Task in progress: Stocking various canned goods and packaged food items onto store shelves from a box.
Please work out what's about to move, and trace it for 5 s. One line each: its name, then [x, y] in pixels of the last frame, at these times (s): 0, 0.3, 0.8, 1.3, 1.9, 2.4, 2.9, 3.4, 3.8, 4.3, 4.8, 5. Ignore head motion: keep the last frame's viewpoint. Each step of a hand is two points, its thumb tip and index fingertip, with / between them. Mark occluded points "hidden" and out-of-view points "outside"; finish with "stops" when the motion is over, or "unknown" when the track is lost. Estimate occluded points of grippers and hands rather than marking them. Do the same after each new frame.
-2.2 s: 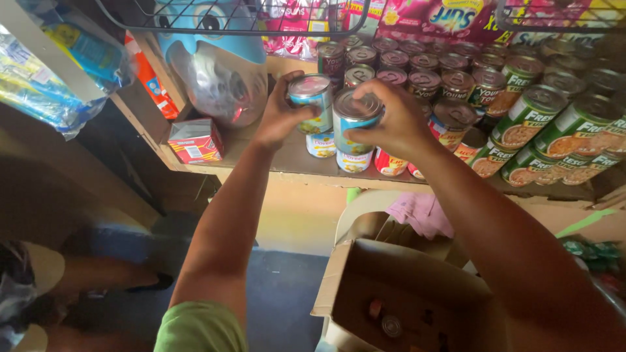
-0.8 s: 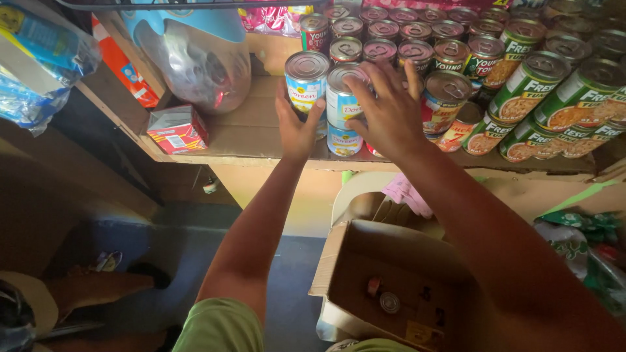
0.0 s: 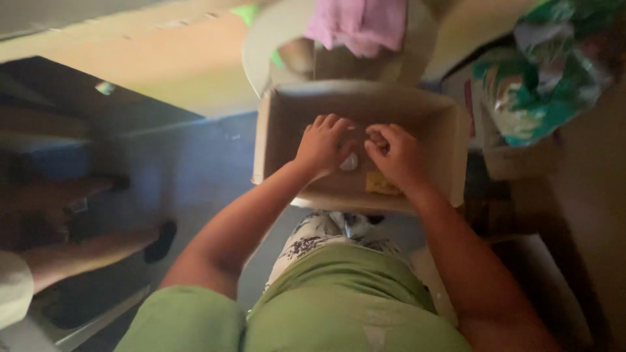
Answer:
short red Señorita can: [339, 161] [339, 161] [350, 165] [354, 160] [375, 107] [387, 110] [359, 124] [344, 101] [317, 59] [305, 45] [208, 68] [160, 64]
short red Señorita can: [349, 161] [349, 161] [365, 173] [375, 171] [431, 110] [460, 82] [391, 88] [331, 60] [320, 8] [295, 4] [196, 41] [139, 42]
left hand: [352, 145]/[351, 125] [346, 173]/[343, 153] [351, 163]/[349, 158] [355, 162]/[347, 154] [359, 110]/[370, 101] [371, 103]/[398, 84] [397, 205]/[294, 58] [302, 154]/[287, 93] [214, 60]/[305, 58] [224, 23]/[293, 33] [138, 92]/[114, 45] [92, 94]/[62, 35]
right hand: [369, 141]/[371, 129] [372, 186]/[374, 170] [358, 171]/[365, 166] [381, 183]/[378, 173] [472, 99]/[429, 94] [510, 95]/[498, 44] [391, 145]/[411, 52] [342, 116]/[331, 30] [340, 45]/outside [299, 29]/outside [163, 91]/outside [103, 103]/outside

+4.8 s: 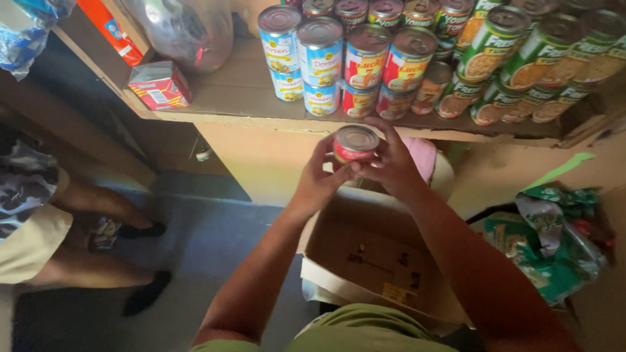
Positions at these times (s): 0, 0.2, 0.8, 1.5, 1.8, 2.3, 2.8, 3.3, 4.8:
short red Señorita can: [350, 159] [321, 149] [262, 100] [259, 98] [259, 98] hidden hidden hidden hidden
short red Señorita can: [355, 144] [319, 135] [263, 86] [256, 81] [256, 81] hidden hidden hidden hidden
left hand: [353, 161]/[340, 135] [321, 155]/[310, 123] [268, 97]/[238, 75] [310, 140]/[279, 118] [404, 167]/[406, 154] [569, 247]/[579, 233] [615, 296]/outside outside unknown
right hand: [357, 164]/[370, 121] [321, 161]/[328, 104] [273, 138]/[287, 104] [314, 154]/[318, 129] [403, 180]/[401, 162] [567, 240]/[561, 234] outside outside unknown

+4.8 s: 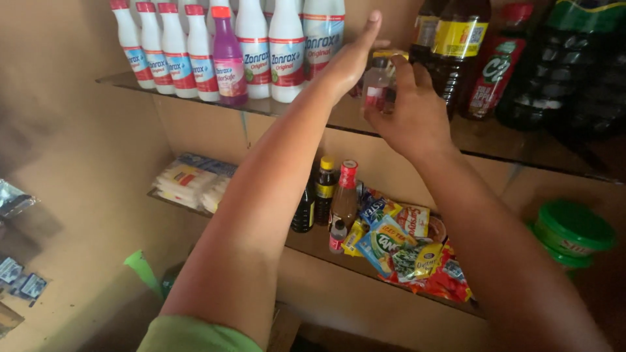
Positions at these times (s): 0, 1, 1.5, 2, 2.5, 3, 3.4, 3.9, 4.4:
bunch of small red packets: hidden [357, 99] [303, 144] [210, 223] outside outside outside outside hidden
small clear bottle and yellow box: [379, 84] [383, 87] [387, 94] [304, 173] outside outside outside hidden hidden
left hand: [372, 21]/[388, 39] [375, 43]/[357, 64] unknown
right hand: [367, 111]/[399, 53] [375, 118]/[396, 50] [365, 119]/[376, 88] [257, 216]/[263, 192] outside outside outside outside outside/[248, 344]

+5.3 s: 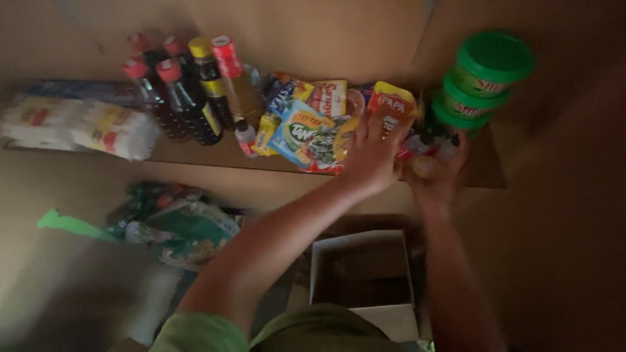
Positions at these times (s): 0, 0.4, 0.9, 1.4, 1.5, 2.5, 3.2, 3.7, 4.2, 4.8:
pair of small pink-labeled bottles: [419, 146] [419, 141] [424, 140] [433, 130] [436, 127] [433, 117] [393, 205] [389, 222] [180, 322] outside
small clear bottle and yellow-lidded jar: [434, 159] [430, 158] [435, 161] [445, 157] [453, 146] [472, 147] [437, 156] [432, 177] [255, 236] outside
left hand: [399, 164]/[411, 117] [403, 158]/[439, 113] [411, 163]/[436, 124] [434, 144]/[432, 116] [441, 138]/[436, 115] [460, 114]/[434, 104] [418, 178]/[406, 167] [413, 198]/[403, 181] [188, 280]/[169, 266] outside
right hand: [396, 169]/[458, 131] [404, 168]/[446, 133] [413, 173]/[443, 135] [431, 154]/[458, 133] [433, 141]/[463, 124] [452, 128]/[495, 121] [429, 146]/[453, 129] [423, 190]/[437, 164] [252, 248]/[250, 217] outside

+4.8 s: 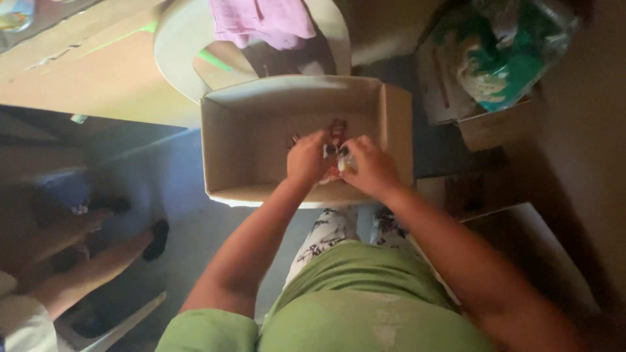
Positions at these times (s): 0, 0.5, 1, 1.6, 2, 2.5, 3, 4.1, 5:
pair of small pink-labeled bottles: [329, 156] [336, 174] [349, 165] hidden hidden hidden hidden hidden hidden
small clear bottle and yellow-lidded jar: [346, 159] [350, 169] [364, 144] hidden hidden hidden hidden hidden hidden
left hand: [335, 153]/[328, 143] [332, 179]/[337, 168] [351, 174]/[351, 173] [474, 168]/[477, 162] outside outside outside outside outside
right hand: [343, 172]/[347, 146] [358, 181]/[352, 179] [358, 177]/[356, 172] [503, 164]/[505, 157] outside outside outside outside outside

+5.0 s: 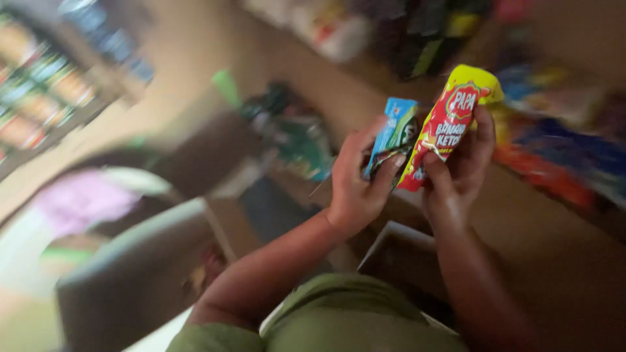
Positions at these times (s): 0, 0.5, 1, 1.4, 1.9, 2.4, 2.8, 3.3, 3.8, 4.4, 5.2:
bunch of sachets with blue Tang packet: [393, 140] [203, 219] [214, 281] [222, 277] hidden hidden hidden hidden hidden hidden hidden
red and yellow Papa banana ketchup pouch: [449, 125] [225, 201] [219, 264] [224, 257] [221, 251] [221, 251] hidden hidden hidden hidden hidden
bunch of sachets with Sarsaya packet: [562, 103] [562, 103] [562, 103] [562, 103] [562, 103] [562, 103] [562, 103] [625, 143] [605, 143] outside outside
blue and orange candy bag: [553, 166] [553, 166] [553, 166] [553, 166] [553, 166] [553, 166] [553, 166] [553, 166] [553, 166] [576, 170] [585, 175]
left hand: [402, 157]/[392, 124] [177, 232]/[175, 224] [195, 277]/[199, 276] [204, 277]/[205, 275] [205, 253]/[205, 249] [298, 198]/[301, 195] [481, 193]/[479, 175] [599, 168]/outside [603, 152]/outside outside outside
right hand: [427, 155]/[480, 114] [217, 238]/[216, 189] [209, 280]/[207, 254] [224, 280]/[225, 262] [210, 266]/[206, 258] [298, 218]/[295, 211] [489, 200]/[492, 194] [594, 229]/outside [593, 230]/outside outside outside

